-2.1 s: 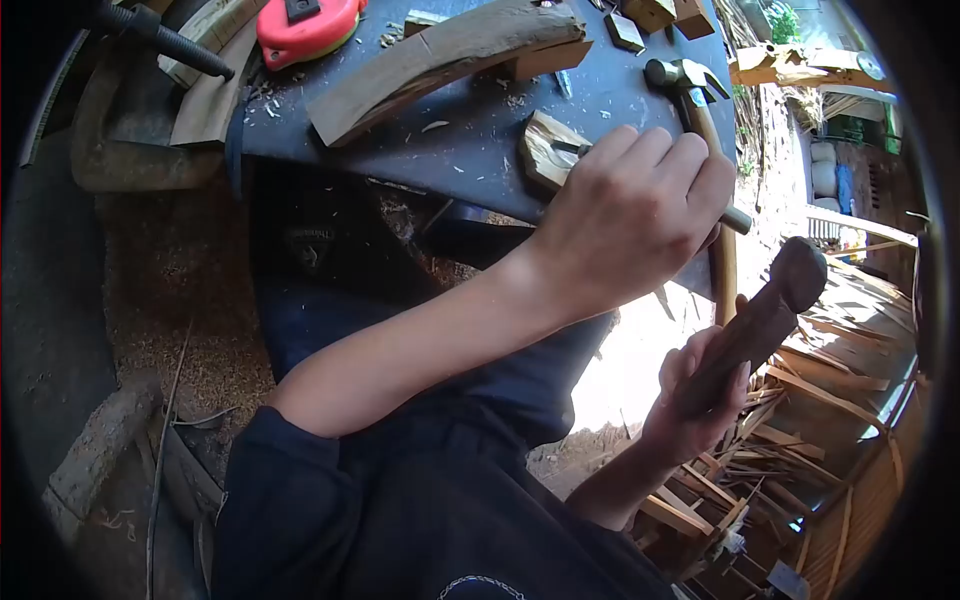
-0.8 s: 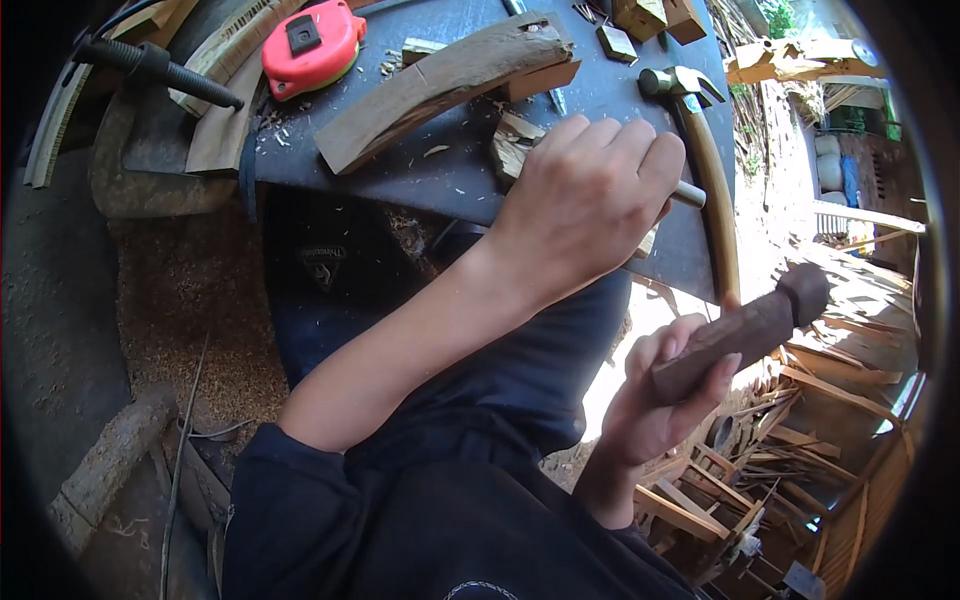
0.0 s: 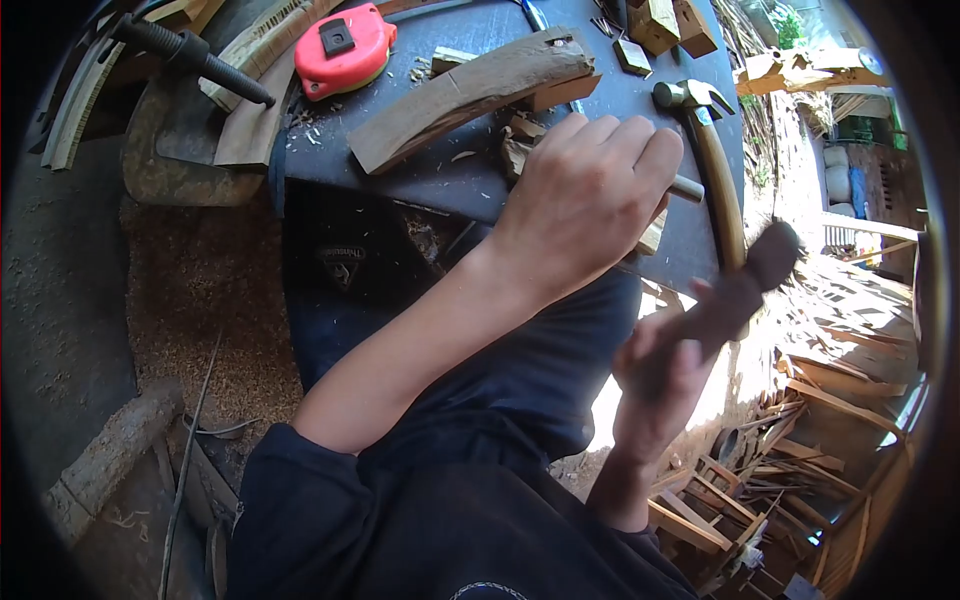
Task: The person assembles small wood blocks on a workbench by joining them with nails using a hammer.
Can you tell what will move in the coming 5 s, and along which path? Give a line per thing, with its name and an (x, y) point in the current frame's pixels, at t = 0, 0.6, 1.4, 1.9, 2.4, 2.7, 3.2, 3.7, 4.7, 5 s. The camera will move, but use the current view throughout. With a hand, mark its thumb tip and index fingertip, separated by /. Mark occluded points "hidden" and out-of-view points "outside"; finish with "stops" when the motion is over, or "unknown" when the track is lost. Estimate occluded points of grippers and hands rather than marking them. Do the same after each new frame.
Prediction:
dark wooden mallet: (720, 312) (718, 221) stops
metal chisel: (678, 184) (674, 244) (641, 166) (641, 166) (641, 166) (641, 166) (641, 166) (641, 166) hidden hidden
pale curved wood piece: (528, 156) (528, 156) (570, 179) (639, 144) (621, 145) (629, 156) (633, 173) (651, 163) (612, 169) (617, 167)
curved wood piece with attached brown block: (477, 90) (477, 90) (529, 61) (586, 44) (627, 98) (629, 114) (629, 133) (582, 92) (611, 125) (626, 134)
left hand: (652, 187)/(654, 163) (685, 267)/(667, 233) (594, 120)/(569, 23) (721, 121)/outside (703, 206)/(724, 66) (692, 199)/(710, 71) (669, 209)/(711, 84) (643, 179)/(665, 39) (659, 231)/(699, 73) (687, 248)/(744, 75)
right hand: (697, 341)/(684, 283) (709, 259)/(738, 232) (626, 249)/(672, 203) (690, 268)/(720, 212) (664, 249)/(725, 176) (658, 251)/(715, 176) (652, 258)/(711, 185) (667, 260)/(734, 189) (639, 261)/(702, 188) (636, 264)/(698, 188)

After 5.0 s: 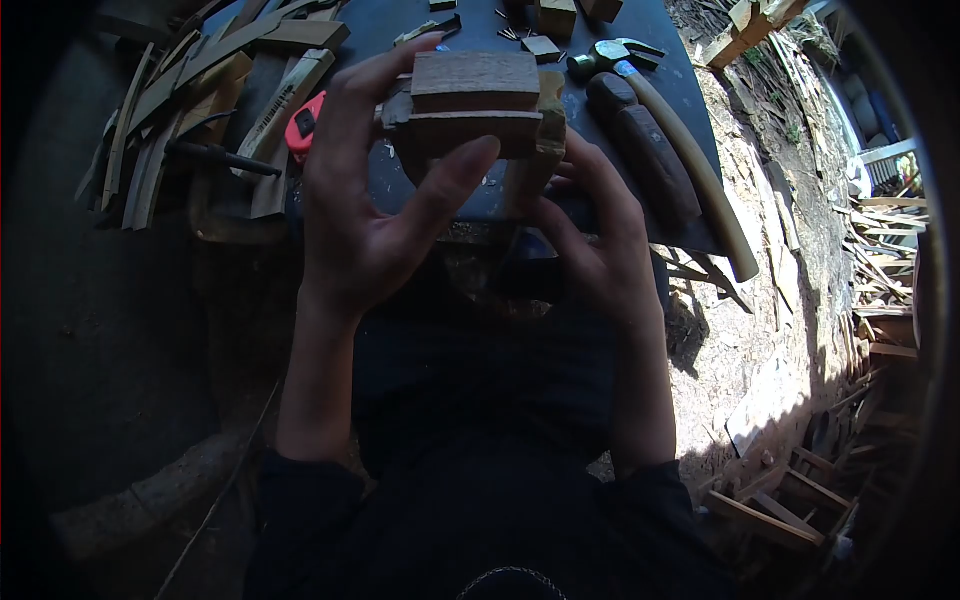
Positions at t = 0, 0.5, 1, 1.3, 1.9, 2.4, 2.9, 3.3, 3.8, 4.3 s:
pale curved wood piece: (543, 145) (543, 144) (549, 141) (516, 138) (487, 175) (469, 155) (511, 128) (467, 138) (478, 136) (498, 135)
curved wood piece with attached brown block: (465, 114) (466, 117) (471, 116) (431, 111) (395, 127) (415, 143) (460, 136) (428, 147) stops
left hand: (493, 167)/(425, 37) (567, 198)/(434, 57) (568, 169)/(434, 56) (539, 160)/(397, 56) (470, 167)/(403, 83) (501, 203)/(418, 99) (374, 133)/(379, 81) (420, 165)/(409, 99) (438, 172)/(439, 99) (438, 175)/(436, 102)
right hand: (528, 208)/(541, 123) (530, 205)/(542, 126) (535, 210)/(550, 129) (509, 218)/(543, 126) (454, 234)/(451, 143) (469, 206)/(465, 148) (502, 157)/(499, 106) (475, 170)/(456, 133) (496, 170)/(449, 124) (486, 30)/(492, 15)

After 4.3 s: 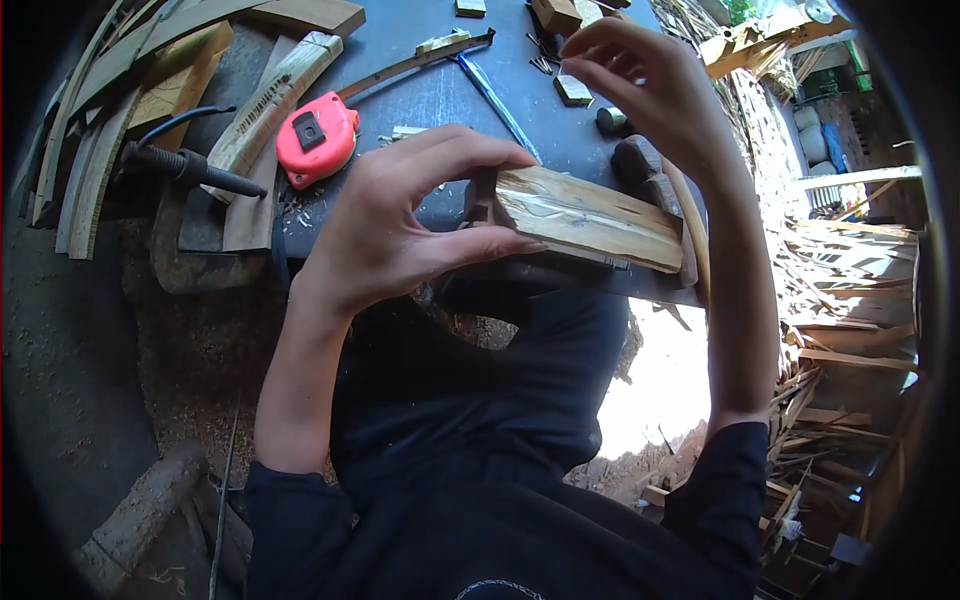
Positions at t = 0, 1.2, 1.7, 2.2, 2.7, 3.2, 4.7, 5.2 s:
pale curved wood piece: (588, 219) (569, 210) (553, 212) (541, 209) (524, 202) (522, 200) (594, 215) (591, 215)
claw hammer: (682, 195) (682, 195) (682, 195) (682, 195) (682, 195) (682, 195) (754, 135) (756, 222)
small nail: hidden (532, 153) (518, 170) hidden hidden hidden (534, 176) (530, 177)
right hand: (565, 76)/(567, 57) (564, 169)/(553, 133) (549, 190)/(535, 169) (546, 196)/(543, 172) (525, 200)/(525, 168) (530, 194)/(528, 169) (737, 143)/(763, 106) (699, 249)/(779, 165)

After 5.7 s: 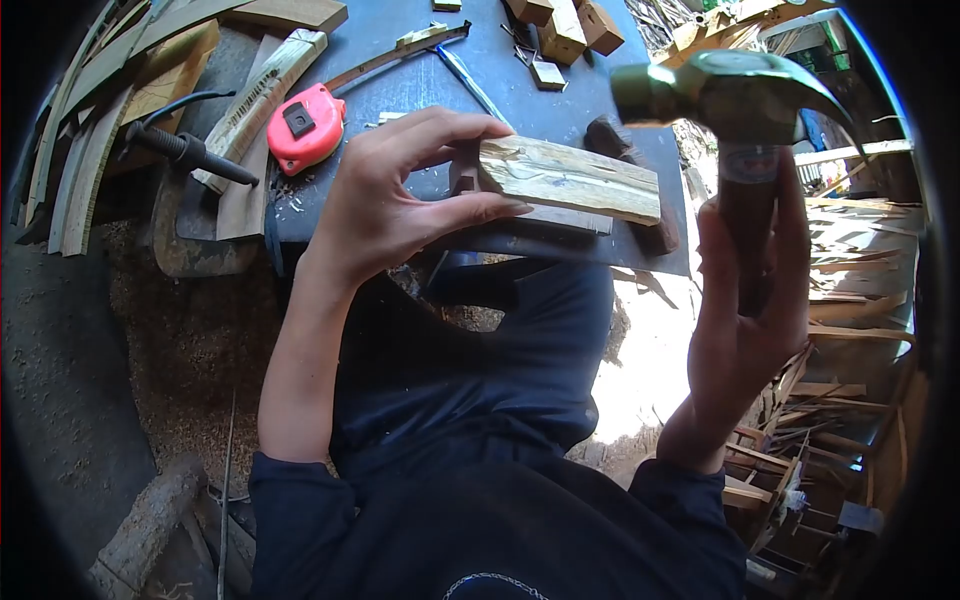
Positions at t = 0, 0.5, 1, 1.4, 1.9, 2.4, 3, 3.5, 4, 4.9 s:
pale curved wood piece: (570, 178) (563, 182) (572, 181) (580, 185) (610, 162) (569, 116) (716, 285) (689, 257) stops
claw hammer: (747, 187) (640, 256) (716, 255) (714, 284) (721, 297) (681, 305) (710, 348) (727, 328) (733, 312) (722, 298)
small nail: (510, 150) (511, 149) (512, 148) (511, 147) (519, 109) (371, 41) (763, 235) hidden hidden (703, 248)
left hand: (498, 204)/(505, 127) (500, 208)/(506, 128) (500, 200)/(506, 127) (508, 203)/(512, 127) (533, 188)/(526, 85) (365, 148)/outside (754, 232)/(736, 215) (702, 246)/(690, 228) (696, 255)/(689, 232) (701, 256)/(700, 244)
right hand: (708, 218)/(774, 151) (634, 285)/(665, 203) (714, 261)/(715, 218) (721, 284)/(719, 252) (729, 299)/(727, 268) (709, 284)/(704, 260) (734, 339)/(735, 317) (730, 333)/(742, 311) (732, 320)/(748, 297) (725, 307)/(734, 284)

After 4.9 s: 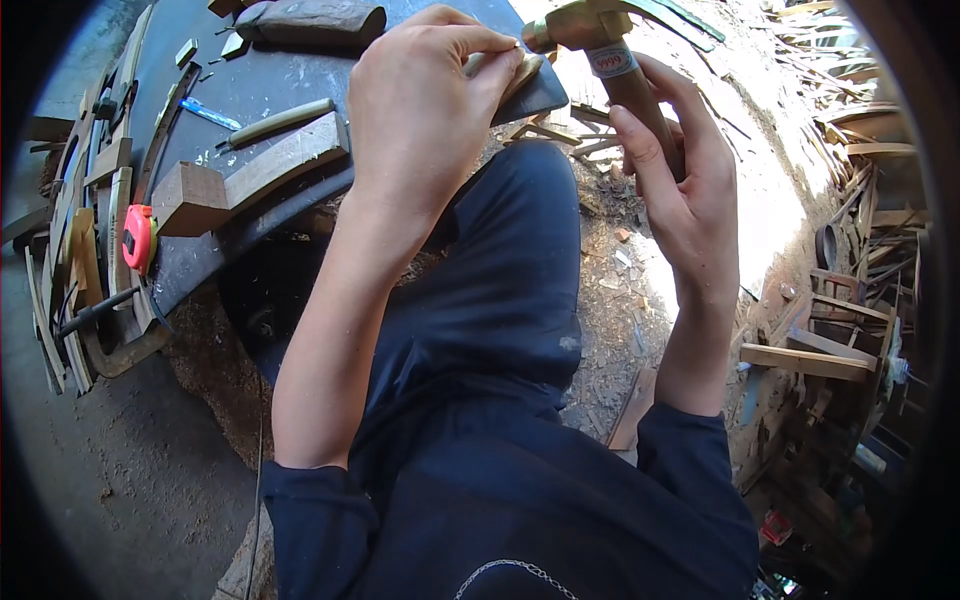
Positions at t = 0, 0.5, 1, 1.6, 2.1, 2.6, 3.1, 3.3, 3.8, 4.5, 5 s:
pale curved wood piece: (502, 75) (508, 76) (501, 74) (491, 70) (492, 77) (502, 70) (500, 64) (498, 64) (502, 64) (501, 62) (486, 87)
claw hammer: (636, 105) (657, 81) (654, 73) (639, 67) (688, 61) (656, 72) (644, 68) (658, 63) (662, 59) (685, 54) (664, 83)
left hand: (523, 61)/(514, 45) (522, 57)/(510, 46) (521, 56)/(509, 47) (523, 84)/(481, 49) (518, 81)/(503, 47) (518, 80)/(505, 47) (515, 81)/(506, 57) (514, 81)/(501, 58) (516, 79)/(500, 58) (514, 82)/(506, 57) (505, 98)/(467, 48)
right hand: (622, 117)/(630, 70) (638, 97)/(639, 33) (639, 90)/(637, 20) (632, 86)/(621, 16) (677, 71)/(681, 5) (645, 82)/(635, 16) (636, 80)/(614, 4) (657, 78)/(638, 11) (649, 75)/(638, 11) (674, 74)/(663, 14) (666, 92)/(662, 18)

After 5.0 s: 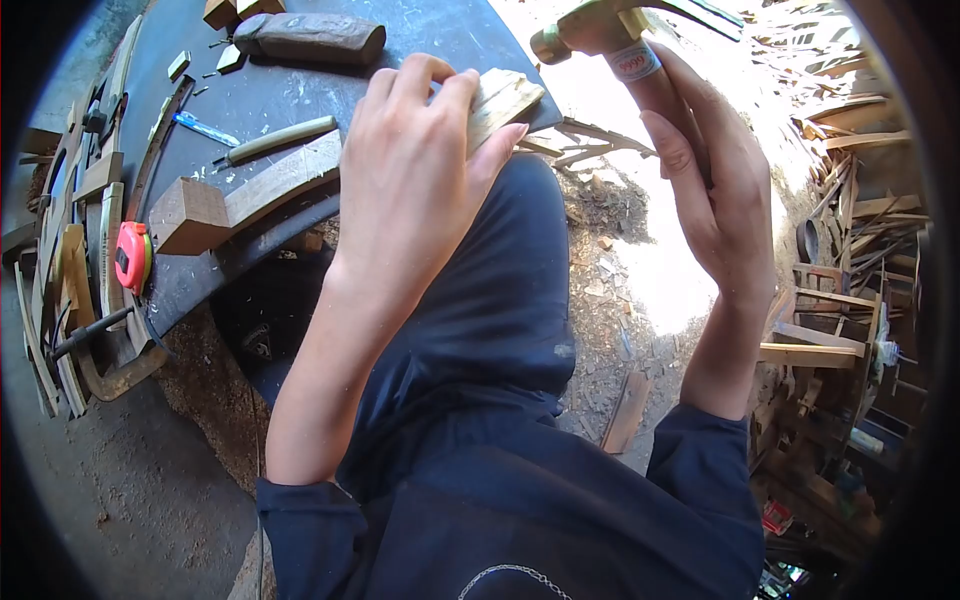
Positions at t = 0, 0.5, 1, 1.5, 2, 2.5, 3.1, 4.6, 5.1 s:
pale curved wood piece: (489, 108) (487, 108) (487, 110) (488, 110) (489, 109) (490, 109) (491, 108) (186, 217) (180, 160)
curved wood piece with attached brown block: (249, 198) (249, 198) (249, 198) (249, 198) (249, 198) (249, 198) (249, 198) (249, 198) (277, 170)
claw hammer: (657, 105) (727, 103) (623, 115) (665, 111) (709, 136) (747, 159) (645, 130) (453, 124) (453, 124)
right hand: (659, 113)/(656, 44) (700, 127)/(704, 78) (648, 127)/(648, 63) (663, 134)/(667, 65) (694, 149)/(721, 77) (722, 156)/(743, 89) (640, 154)/(661, 85) (288, 278)/(177, 159) (204, 199)/(185, 127)

